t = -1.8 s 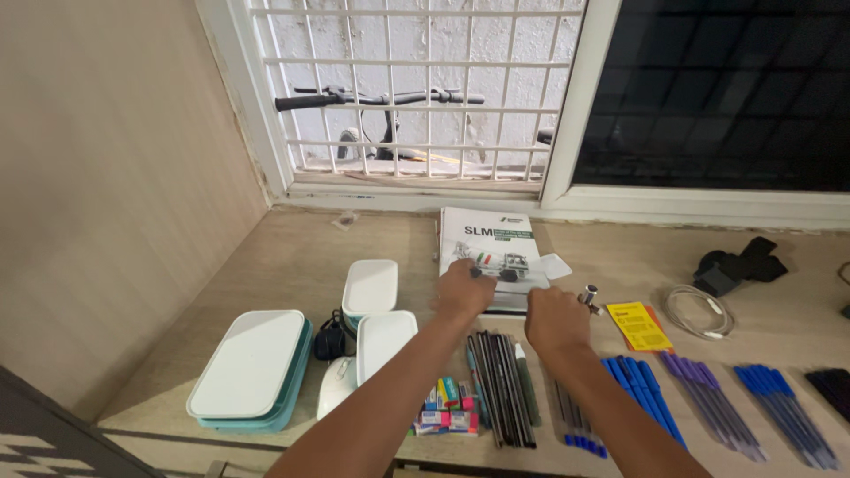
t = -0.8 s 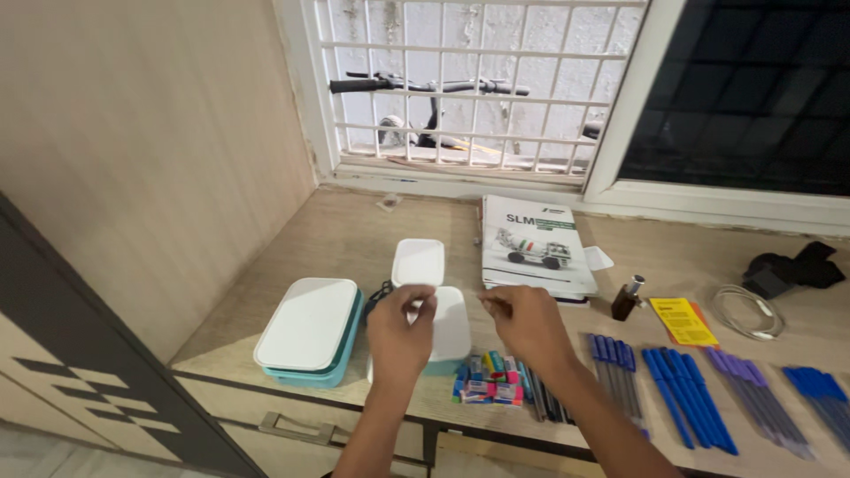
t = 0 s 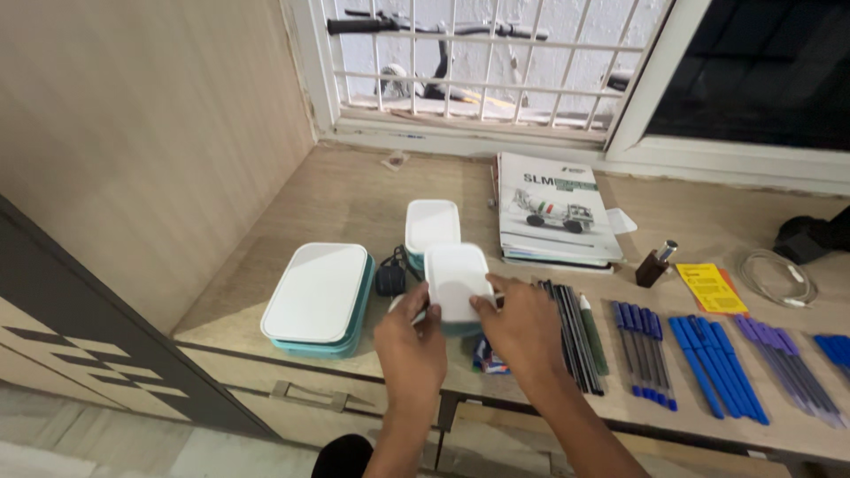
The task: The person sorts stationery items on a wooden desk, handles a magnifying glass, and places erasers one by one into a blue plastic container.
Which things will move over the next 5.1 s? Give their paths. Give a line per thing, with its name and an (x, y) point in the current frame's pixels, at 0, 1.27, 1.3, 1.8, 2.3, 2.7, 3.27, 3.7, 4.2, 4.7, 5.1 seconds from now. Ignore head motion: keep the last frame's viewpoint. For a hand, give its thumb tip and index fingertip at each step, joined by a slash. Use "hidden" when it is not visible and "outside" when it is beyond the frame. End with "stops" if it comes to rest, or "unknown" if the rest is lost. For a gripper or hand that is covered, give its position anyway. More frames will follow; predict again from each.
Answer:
small teal plastic container: (460, 300) (622, 309) (629, 314) (653, 426) (625, 449) (625, 430) (632, 400) (632, 406) (646, 413) (644, 409) (648, 400)
small white container lid: (458, 280) (631, 295) (637, 301) (653, 412) (626, 440) (625, 420) (632, 389) (633, 392) (646, 396) (645, 392) (650, 383)
left hand: (432, 307)/(426, 286) (601, 323)/(580, 297) (604, 324)/(576, 293) (628, 460)/(601, 353) (588, 457)/(556, 384) (603, 473)/(563, 376) (613, 445)/(578, 332) (625, 421)/(587, 272) (613, 452)/(604, 294) (615, 441)/(604, 307) (618, 427)/(615, 296)
right hand: (474, 300)/(490, 277) (621, 349)/(650, 282) (628, 353)/(654, 286) outside/(652, 394) outside/(618, 420) outside/(612, 402) (660, 458)/(613, 367) (654, 378)/(616, 295) (582, 289)/(585, 264) (637, 343)/(629, 319) (661, 430)/(622, 347)

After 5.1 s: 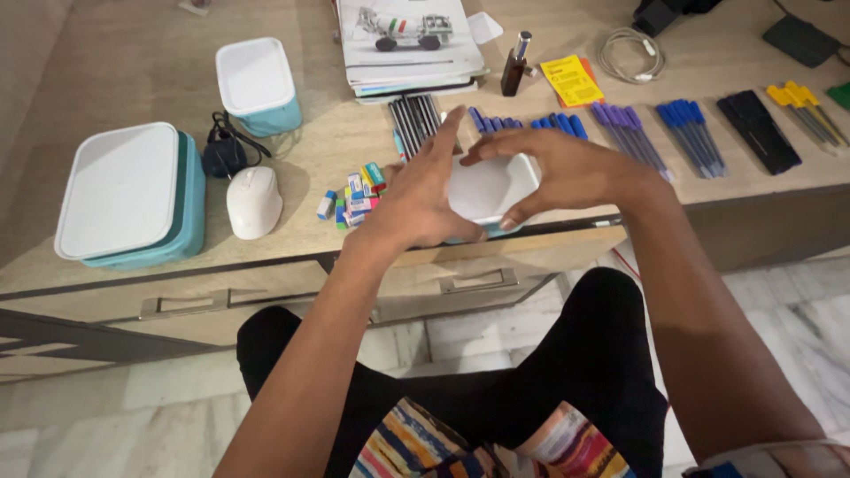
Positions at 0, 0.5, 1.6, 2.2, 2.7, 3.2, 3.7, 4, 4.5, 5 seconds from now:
small teal plastic container: (491, 204) (492, 198) (487, 200) (487, 200) (487, 200) (487, 200) (487, 200) (488, 200) (425, 135) (319, 113)
small white container lid: (490, 187) (491, 181) (471, 103) (453, 119) stops
left hand: (475, 240)/(454, 108) (489, 249)/(450, 104) (441, 163)/(402, 99) (444, 135)/(426, 102) (456, 103)/(441, 68) (420, 48)/(407, 17) (452, 126)/(433, 80) (466, 281)/(441, 138) (412, 201)/(364, 55) (311, 164)/(267, 60)
right hand: (510, 229)/(468, 161) (510, 225)/(465, 150) (481, 136)/(477, 76) (460, 154)/(458, 95) (458, 151)/(449, 95) (438, 123)/(455, 105) (462, 108)/(467, 100) (523, 255)/(505, 202) (486, 191)/(480, 177) (356, 146)/(345, 130)

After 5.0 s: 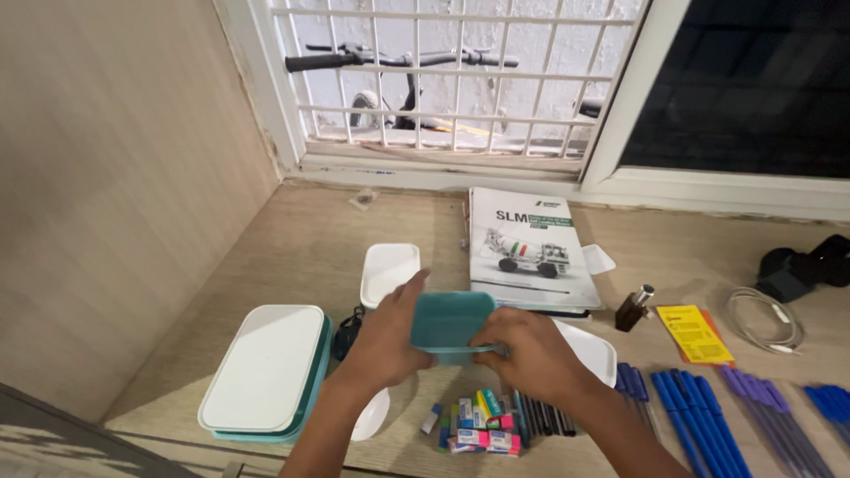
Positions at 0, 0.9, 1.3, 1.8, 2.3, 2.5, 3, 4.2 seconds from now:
small teal plastic container: (454, 325) (454, 337) (447, 337) (447, 337) (447, 337) (436, 337) (446, 340) (455, 334)
yellow eraser with teal sleeve: (489, 402) (489, 402) (489, 402) (495, 410) (480, 370) (447, 326) (434, 328) hidden
left hand: (434, 367)/(423, 273) (483, 369)/(439, 303) (460, 377)/(439, 347) (440, 372)/(429, 347) (453, 355)/(387, 301) (453, 344)/(386, 299) (475, 370)/(388, 300) (471, 372)/(383, 291)
right hand: (480, 362)/(474, 345) (491, 360)/(480, 339) (511, 405)/(497, 385) (502, 436)/(482, 400) (490, 387)/(478, 354) (456, 343)/(443, 314) (448, 341)/(430, 316) (450, 345)/(434, 335)

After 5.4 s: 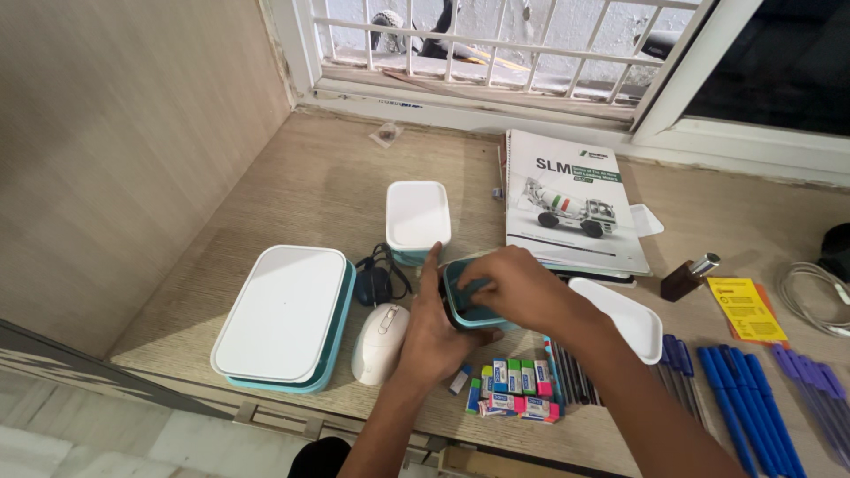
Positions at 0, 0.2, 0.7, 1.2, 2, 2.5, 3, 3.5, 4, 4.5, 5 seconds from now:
blue eraser with paper sleeve: (499, 374) (499, 374) (499, 374) (498, 372) (497, 351) (480, 295) (466, 299) stops
left hand: (502, 338)/(436, 241) (500, 340)/(443, 247) (496, 337)/(452, 254) (497, 334)/(451, 254) (497, 336)/(452, 259) (503, 339)/(451, 255) (502, 340)/(450, 255) (502, 341)/(450, 255) (501, 342)/(448, 256) (501, 339)/(449, 257) (503, 340)/(458, 262)
right hand: (476, 300)/(462, 285) (487, 308)/(479, 296) (508, 382)/(487, 353) (507, 383)/(485, 358) (506, 354)/(499, 338) (487, 295)/(482, 282) (475, 290)/(463, 277) (474, 285)/(459, 280) (477, 285)/(462, 280) (527, 320)/(520, 307) (542, 398)/(526, 363)

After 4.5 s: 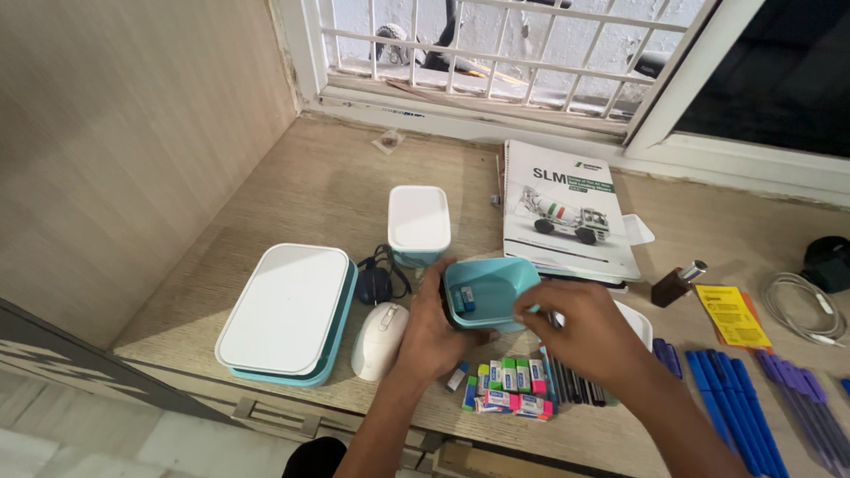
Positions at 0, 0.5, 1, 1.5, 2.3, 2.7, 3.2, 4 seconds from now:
pink eraser with paper sleeve: (538, 376) (538, 376) (541, 377) (523, 318) (487, 300) (484, 300) stops
left hand: (499, 339)/(450, 259) (501, 340)/(459, 264) (501, 339)/(460, 263) (508, 350)/(451, 257) (505, 333)/(446, 252) (503, 336)/(442, 245) stops
right hand: (525, 321)/(518, 308) (539, 395)/(523, 363) (535, 392)/(520, 369) (532, 336)/(520, 312) (502, 308)/(480, 295) (500, 307)/(478, 292) (498, 299)/(474, 289) (529, 377)/(514, 343)

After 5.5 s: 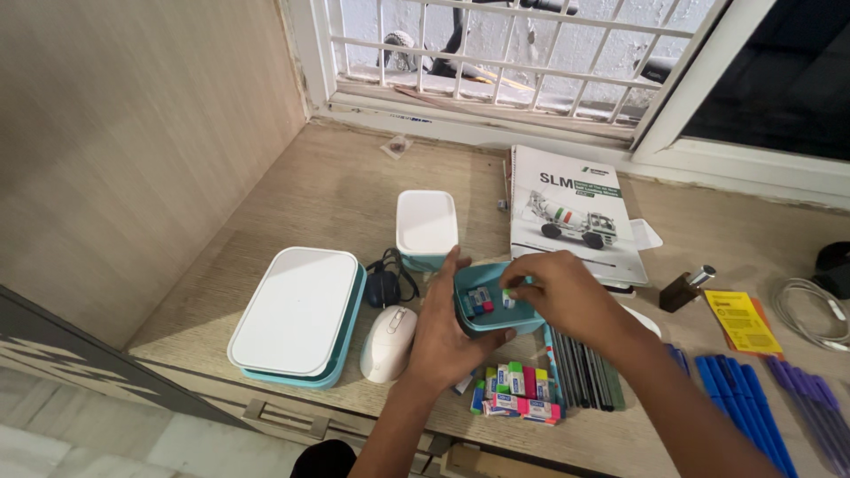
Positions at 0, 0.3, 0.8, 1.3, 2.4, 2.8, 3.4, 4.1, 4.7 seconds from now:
pink eraser with paper sleeve: (543, 410) (543, 410) (543, 410) (543, 410) (543, 410) (543, 410) (547, 409) (550, 372) (519, 295)
right hand: (517, 296)/(506, 281) (504, 293)/(493, 283) (498, 292)/(486, 288) (507, 290)/(492, 289) (524, 291)/(513, 278) (545, 401)/(536, 365) (539, 416)/(521, 392) (547, 385)/(534, 360) (529, 312)/(509, 279)

